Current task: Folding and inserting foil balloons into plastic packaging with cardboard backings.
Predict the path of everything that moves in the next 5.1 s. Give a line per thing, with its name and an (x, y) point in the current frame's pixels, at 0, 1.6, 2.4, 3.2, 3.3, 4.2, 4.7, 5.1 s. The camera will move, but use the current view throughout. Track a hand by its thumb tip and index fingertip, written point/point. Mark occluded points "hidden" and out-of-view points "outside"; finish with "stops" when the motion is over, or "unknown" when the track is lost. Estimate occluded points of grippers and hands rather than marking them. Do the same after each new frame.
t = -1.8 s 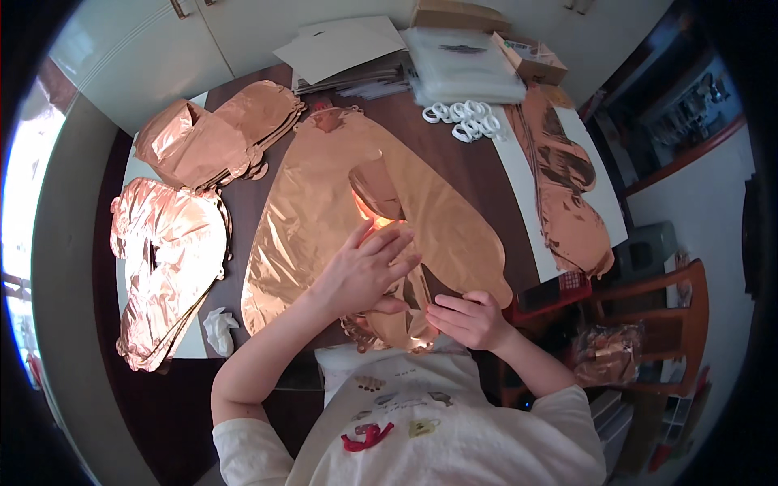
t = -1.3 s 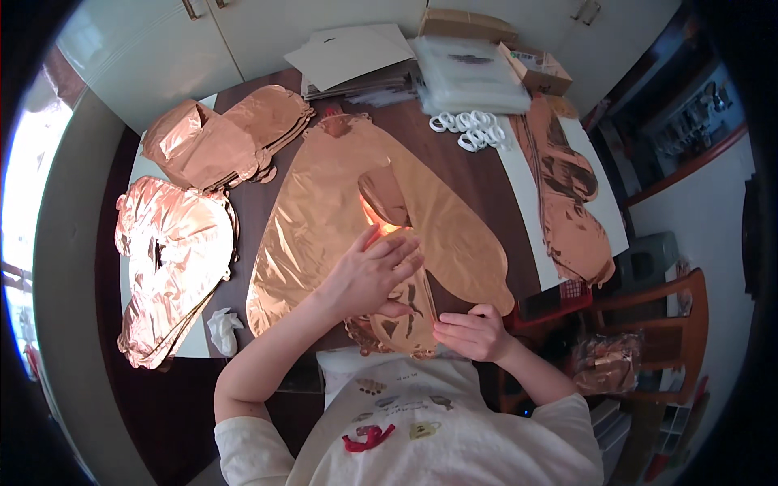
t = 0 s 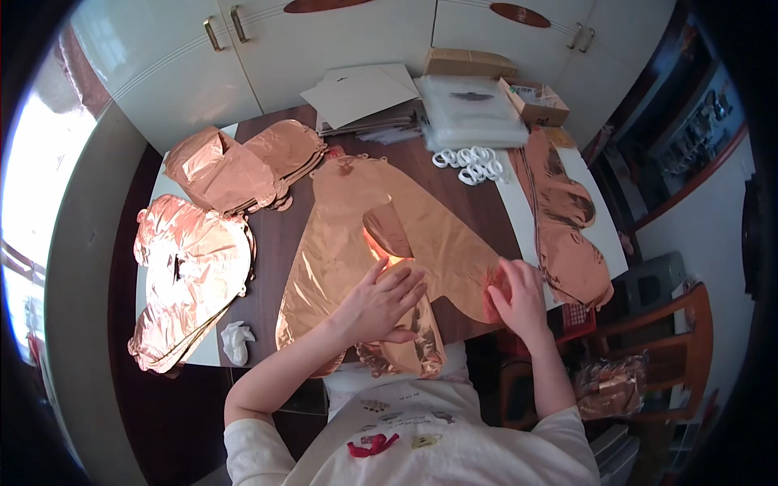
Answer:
left hand: (415, 336)/(421, 284) (373, 255)/(381, 233) (377, 263)/(385, 236) (389, 208)/(375, 187) (392, 193)/(377, 189) (401, 208)/(394, 198) (422, 264)/(412, 238) (410, 233)/(392, 184)
right hand: (490, 291)/(499, 262) (447, 289)/(427, 284) (449, 294)/(425, 290) (454, 295)/(433, 292) stops

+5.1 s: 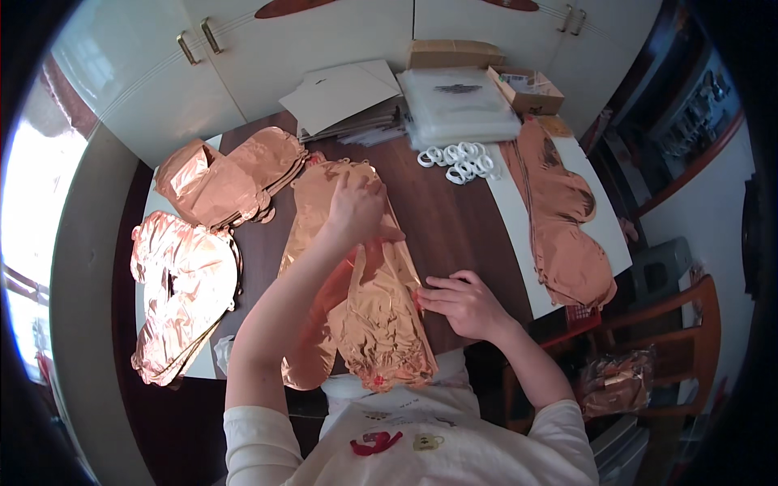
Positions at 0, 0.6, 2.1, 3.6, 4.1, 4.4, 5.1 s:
left hand: (399, 237)/(378, 187) (397, 242)/(373, 171) (386, 189)/(365, 140) (338, 301)/(323, 252) (353, 295)/(341, 246) (355, 294)/(343, 245) (326, 333)/(300, 294)
right hand: (441, 304)/(423, 302) (437, 268)/(411, 261) (454, 305)/(429, 303) (391, 227)/(401, 190) (388, 232)/(401, 190) (378, 242)/(388, 196) (363, 265)/(361, 217)

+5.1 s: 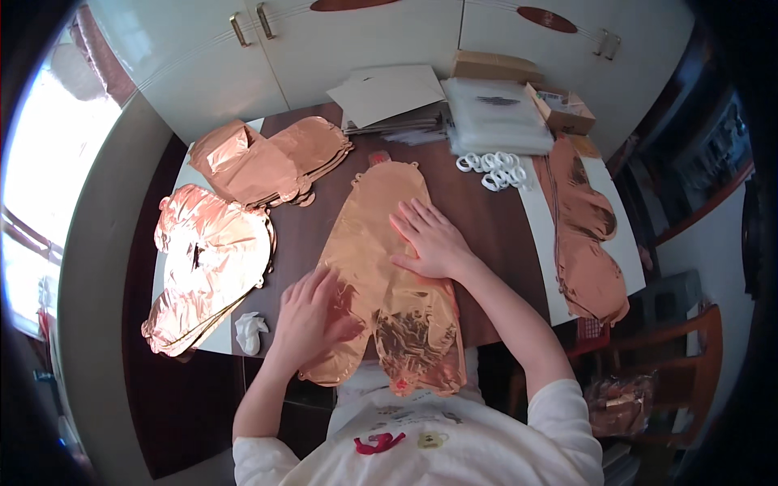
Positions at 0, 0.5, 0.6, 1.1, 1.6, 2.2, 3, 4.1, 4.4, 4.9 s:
rose-gold foil balloon: (389, 270) (381, 272) (381, 273) (406, 269) (409, 270) (407, 270) (409, 270) (407, 272) (408, 269) (412, 274)
left hand: (351, 319)/(331, 278) (320, 374)/(317, 365) (338, 371)/(332, 366) (429, 358)/(426, 350) (382, 287)/(372, 245) (378, 268)/(366, 216) (375, 281)/(361, 210) (379, 290)/(360, 210) (376, 275)/(356, 196) (374, 270)/(359, 196)
right hand: (394, 257)/(397, 211) (395, 257)/(395, 212) (396, 257)/(395, 212) (407, 250)/(385, 228) (408, 260)/(395, 256) (408, 264)/(407, 260) (410, 267)/(408, 262) (409, 265)/(408, 260) (415, 262)/(409, 262) (384, 297)/(368, 285)

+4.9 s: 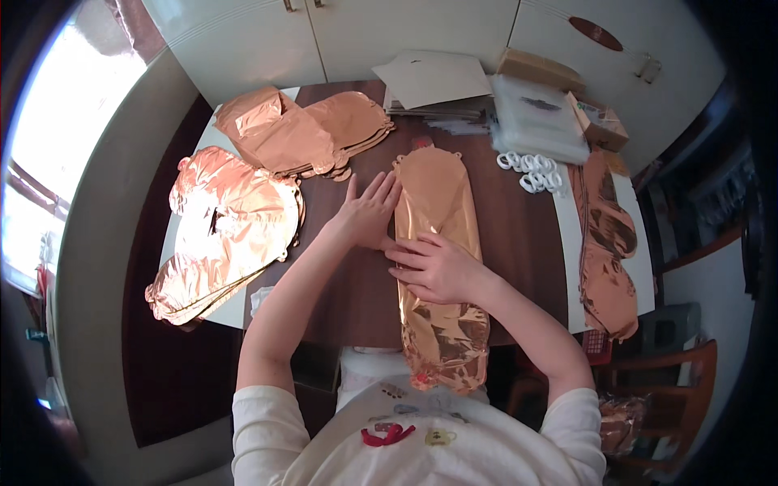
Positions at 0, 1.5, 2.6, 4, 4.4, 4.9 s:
cardboard backing sheet: (433, 78) (433, 78) (433, 78) (433, 78) (433, 79) (441, 108)
left hand: (401, 257)/(394, 179) (415, 250)/(392, 192) unknown
right hand: (411, 285)/(396, 271) (474, 369)/(466, 370) (494, 353)/(488, 360) (517, 302)/(518, 303) stops

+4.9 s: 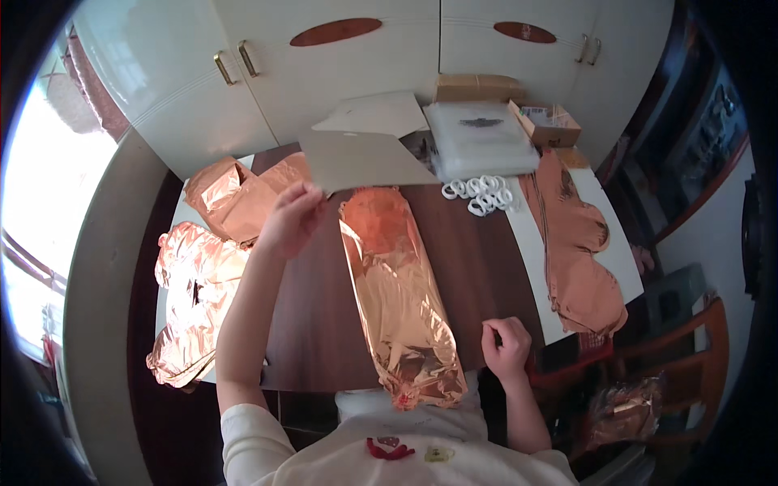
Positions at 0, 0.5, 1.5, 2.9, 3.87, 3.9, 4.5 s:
rose-gold foil balloon: (396, 292) (396, 292) (396, 292) (396, 292) (414, 360) (414, 360) (402, 309)
cardboard backing sheet: (362, 159) (384, 258) (383, 272) (389, 302) stops
left hand: (318, 189)/(314, 194) (337, 303)/(333, 309) (368, 335)/(374, 309) (369, 401)/(372, 346) (377, 384)/(379, 348) (377, 383)/(380, 348) (370, 349)/(363, 346)
right hand: (486, 324)/(488, 324) (447, 297)/(434, 279) (437, 305)/(420, 297) (467, 372)/(443, 332) (453, 371)/(442, 331) (454, 370)/(442, 331) (438, 334)/(441, 319)

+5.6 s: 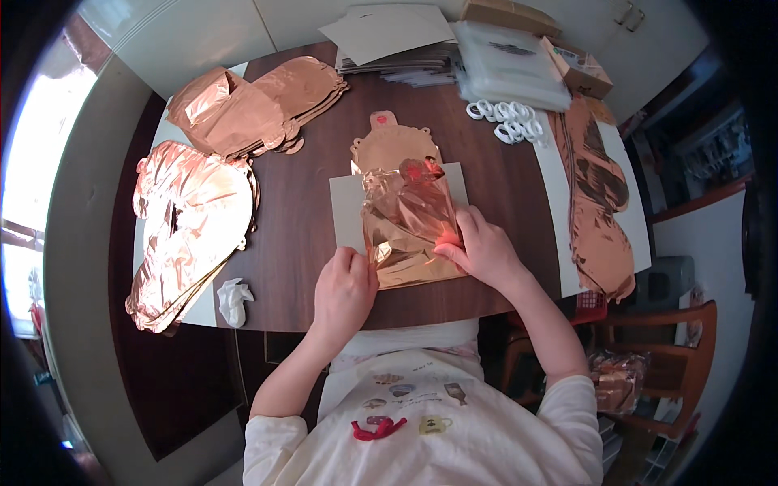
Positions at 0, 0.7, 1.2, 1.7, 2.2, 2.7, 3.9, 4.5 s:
rose-gold foil balloon: (405, 219) (407, 229) (405, 244) stops
cardboard backing sheet: (400, 227) (401, 242) (400, 265) stops
left hand: (370, 266)/(362, 268) (368, 282)/(359, 289) (423, 351)/(421, 319) (421, 347)/(417, 297) (419, 346)/(414, 295) (426, 348)/(409, 293) (421, 345)/(431, 291) (420, 345)/(432, 291)
right hand: (436, 251)/(452, 207) (437, 266)/(456, 215) (435, 285)/(455, 240) (437, 291)/(461, 240) (438, 324)/(465, 247) (443, 296)/(463, 244) (434, 216)/(431, 208) (429, 218)/(426, 203)

